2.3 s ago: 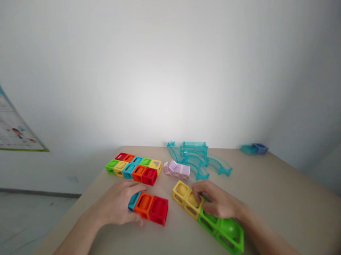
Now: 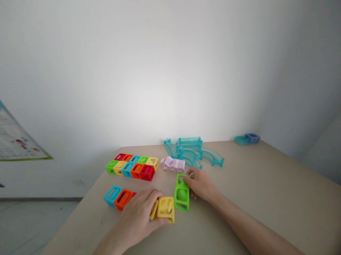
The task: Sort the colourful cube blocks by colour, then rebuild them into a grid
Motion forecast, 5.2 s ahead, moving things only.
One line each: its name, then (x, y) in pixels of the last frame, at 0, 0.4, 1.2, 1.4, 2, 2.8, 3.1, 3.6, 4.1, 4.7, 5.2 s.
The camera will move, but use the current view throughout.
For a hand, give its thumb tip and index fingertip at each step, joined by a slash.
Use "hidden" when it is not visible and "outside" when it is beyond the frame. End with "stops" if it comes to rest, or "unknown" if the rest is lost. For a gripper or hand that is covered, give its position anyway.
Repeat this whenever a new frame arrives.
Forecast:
row of blue, orange and red cubes: (124, 199) (125, 197) (128, 199) (127, 199) (126, 200) (112, 204) (110, 201) (102, 197) (89, 201) (105, 214) (134, 180)
yellow cube block: (154, 209) (152, 216) (158, 209) (157, 208) (156, 208) (147, 202) (143, 200) (130, 202) (114, 210) hidden hidden
yellow cube block: (166, 209) (165, 220) (167, 212) (166, 208) (166, 208) (169, 211) (173, 215) (173, 210) (172, 213) (175, 213) (175, 211)
green cube block: (182, 199) (180, 192) (170, 193) (169, 194) (168, 193) (158, 197) (153, 199) (143, 205) (129, 214) (90, 186) (104, 173)
green cube block: (183, 183) (188, 182) (174, 179) (171, 179) (170, 179) (168, 192) (172, 194) (173, 191) stops
left hand: (164, 219)/(164, 199) (161, 222)/(171, 204) (167, 227)/(168, 191) (168, 237)/(168, 194) (169, 236)/(166, 199) (160, 214)/(154, 201) (146, 202)/(148, 200) (131, 212)/(131, 192) (103, 217)/(115, 203) (104, 188)/(89, 206) (119, 176)/(118, 180)
right hand: (183, 179)/(186, 178) (189, 176)/(194, 182) (173, 184)/(177, 174) (166, 235)/(163, 185) (166, 236)/(167, 190) (180, 204)/(174, 199) (186, 205)/(182, 201) (185, 201)/(183, 198) stops

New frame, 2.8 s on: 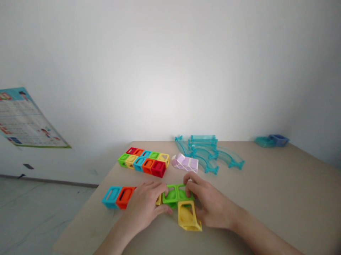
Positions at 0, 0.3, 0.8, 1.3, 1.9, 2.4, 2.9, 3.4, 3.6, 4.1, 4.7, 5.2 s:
row of blue, orange and red cubes: (125, 197) (123, 194) (115, 189) (104, 192) (117, 205) (145, 175) (145, 176) (143, 183) (142, 182) (142, 194) (132, 194) (130, 186)
yellow cube block: (159, 199) (155, 197) (142, 197) (127, 203) hidden hidden hidden hidden hidden hidden hidden hidden
yellow cube block: (189, 215) (194, 221) (194, 215) (193, 218) (196, 219) (196, 217) (192, 215) (182, 212) stops
green cube block: (170, 196) (165, 197) (154, 201) (141, 209) (104, 177) (117, 165) hidden hidden hidden hidden (102, 177) (128, 182)
green cube block: (184, 193) (189, 196) (189, 192) (189, 193) (190, 193) (190, 192) (188, 191) (184, 181) stops
two-row slab of ten colourful cubes: (144, 161) (144, 161) (144, 161) (144, 161) (144, 161) (144, 161) (144, 161) (145, 164) (135, 163) (138, 165) (142, 166) (144, 166)
left hand: (172, 213)/(167, 199) (158, 199)/(161, 197) (143, 207)/(143, 187) (116, 209)/(127, 197) (117, 180)/(104, 196) (131, 169)/(129, 173) (134, 168)/(128, 171) (130, 173)/(130, 172) (130, 175)/(132, 171) (126, 182)/(130, 179) (125, 185)/(119, 184) unknown
right hand: (195, 205)/(189, 200) (201, 208)/(198, 204) (200, 203)/(199, 200) (201, 201)/(198, 199) (199, 202)/(197, 199) (201, 203)/(197, 200) (196, 200)/(193, 197) (195, 183)/(181, 176) (143, 169)/(137, 162) (135, 164)/(132, 161) stops

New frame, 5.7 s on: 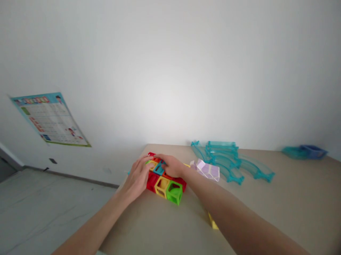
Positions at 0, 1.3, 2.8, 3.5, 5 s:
row of blue, orange and red cubes: (149, 181) (148, 186) (148, 164) (155, 173) (137, 161)
yellow cube block: (163, 186) (160, 195) hidden (148, 194) hidden
yellow cube block: (214, 222) (193, 196) (155, 217) (138, 225) (171, 164)
green cube block: (174, 192) (173, 201) (153, 198) (143, 211) (162, 162)
green cube block: hidden (194, 180) (171, 211) (155, 228) (173, 156)
two-row slab of ten colourful cubes: (161, 169) (161, 172) (168, 173) (168, 182) (150, 150)
left hand: (146, 172)/(155, 166) (144, 185)/(150, 174) (177, 181)/(175, 170) (161, 177)/(163, 176) (160, 155)/(159, 154)
right hand: (163, 166)/(153, 157) (195, 183)/(197, 179) (189, 200)/(181, 187) (208, 173)/(204, 161) (210, 173)/(209, 166)

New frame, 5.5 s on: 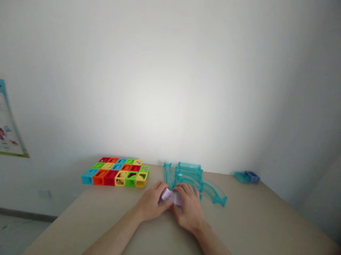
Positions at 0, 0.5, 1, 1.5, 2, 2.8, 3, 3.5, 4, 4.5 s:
lilac and white twist puzzle: (171, 197) (167, 208) stops
curved teal track piece: hidden (178, 187) (168, 176) (158, 169) stops
curved teal track piece: (168, 174) (168, 174) (169, 169) (170, 165) (172, 171) (169, 170) stops
straight teal track piece: (189, 171) (189, 171) (189, 171) (187, 171) (184, 171) (181, 169) (182, 169) (179, 166) (184, 167) (187, 165)
left hand: (169, 202)/(169, 191) (168, 184)/(162, 185) (163, 176)/(163, 181) (161, 171)/(161, 173) (166, 177)/(167, 178) (166, 179)/(166, 176) (166, 180)/(166, 177) (166, 180)/(167, 178) stops
right hand: (174, 202)/(172, 192) (188, 189)/(187, 181) (194, 182)/(192, 177) (179, 169)/(181, 163) (185, 177)/(182, 174) (184, 171)/(180, 164) (188, 177)/(184, 173) (185, 172)/(183, 168) (196, 170)/(192, 169) (194, 169)/(193, 167)

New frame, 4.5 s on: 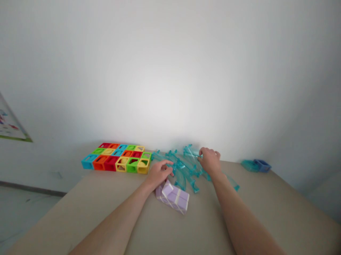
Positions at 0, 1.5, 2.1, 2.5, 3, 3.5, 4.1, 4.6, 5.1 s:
row of blue, orange and red cubes: (100, 163) (100, 163) (100, 163) (100, 163) (100, 163) (99, 163) (96, 174) (89, 175) (103, 200)
yellow cube block: (121, 164) (121, 164) (121, 164) (121, 164) (121, 164) hidden hidden (90, 194) (83, 252)
yellow cube block: (143, 166) (143, 166) (143, 166) (143, 166) (143, 166) (144, 166) (113, 222) (91, 241) outside
green cube block: (132, 165) (132, 165) (132, 165) (132, 165) (132, 165) (134, 165) (108, 204) (91, 213) outside
green cube block: (146, 157) (146, 157) (146, 157) (146, 157) (146, 157) (147, 156) (130, 206) (115, 222) outside
two-row slab of ten colourful cubes: (120, 150) (120, 150) (120, 150) (120, 150) (120, 150) (119, 151) (120, 170) (113, 176) (125, 217)
lilac and white twist puzzle: (173, 196) (173, 196) (178, 203) (164, 189) (173, 186) (209, 166) (206, 179) (213, 188) (213, 188)
curved teal track piece: (161, 156) (161, 156) (161, 156) (161, 156) (161, 156) (161, 156) (159, 189) (156, 189) (172, 167)
left hand: (172, 169)/(174, 165) (172, 173)/(175, 172) (176, 218)/(177, 190) (167, 184)/(162, 171) (169, 184)/(173, 187) (137, 164)/(135, 160) (112, 205)/(105, 211) (93, 220)/(84, 226) outside
right hand: (201, 156)/(199, 154) (224, 179)/(225, 174) (205, 179)/(211, 165) (166, 200)/(166, 186) (170, 199)/(174, 184) (208, 171)/(214, 163) (207, 184)/(212, 178) (167, 198)/(166, 190) (183, 186)/(173, 175)

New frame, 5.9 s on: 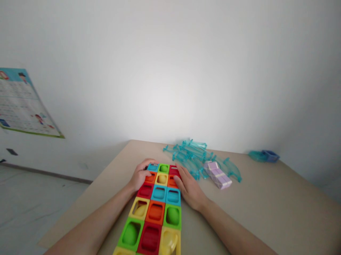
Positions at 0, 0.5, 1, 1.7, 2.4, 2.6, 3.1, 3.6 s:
row of blue, orange and red cubes: (150, 178) (140, 193) (145, 243) (147, 241) (158, 222) (157, 224) (151, 228) (146, 234)
yellow cube block: (139, 209) (158, 221) (187, 250) (189, 250) (196, 224) (195, 226) (190, 235) (187, 237)
yellow cube block: (124, 252) (186, 253) outside outside (228, 236) (227, 230) (227, 246) (224, 245)
green cube block: (131, 234) (171, 241) (210, 254) (211, 254) (212, 227) (211, 227) (210, 239) (205, 239)
green cube block: (177, 248) (200, 242) (226, 234) (227, 234) hidden hidden hidden hidden
two-row slab of ten colourful cubes: (166, 196) (165, 189) (170, 209) (170, 207) (173, 191) (172, 192) (171, 197) (169, 199)
left hand: (150, 174)/(158, 164) (136, 161)/(139, 157) (151, 175)/(157, 172) (158, 180)/(154, 182) (161, 172)/(153, 178) (161, 174)/(149, 177) (162, 178)/(151, 184) (168, 197)/(173, 182)
right hand: (176, 176)/(174, 164) (185, 190)/(179, 173) (194, 188)/(184, 183) (183, 216)/(177, 193) (177, 186)/(175, 177) (184, 190)/(178, 177) (175, 192)/(175, 186) (183, 191)/(176, 184)

